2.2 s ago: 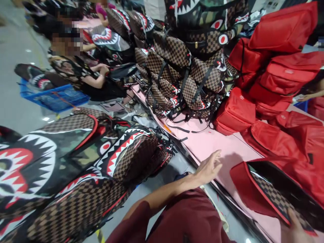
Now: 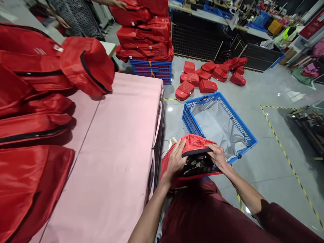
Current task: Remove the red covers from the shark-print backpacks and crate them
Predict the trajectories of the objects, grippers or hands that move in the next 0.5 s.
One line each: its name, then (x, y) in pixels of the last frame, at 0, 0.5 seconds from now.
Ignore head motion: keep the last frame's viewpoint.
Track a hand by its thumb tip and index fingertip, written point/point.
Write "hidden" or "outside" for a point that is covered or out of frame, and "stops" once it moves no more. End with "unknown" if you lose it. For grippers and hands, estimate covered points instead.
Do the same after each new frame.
shark-print backpack with red lining: (191, 159) (186, 146)
left hand: (185, 154)/(186, 140) (180, 123)/(179, 130)

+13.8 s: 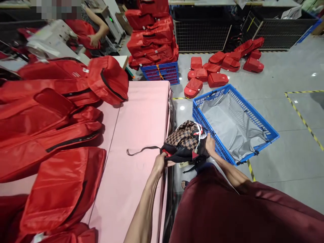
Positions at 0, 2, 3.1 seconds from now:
shark-print backpack with red lining: (186, 142) (187, 146) (193, 154)
left hand: (167, 153)/(168, 152) (178, 163)/(176, 157) (181, 160)/(181, 155)

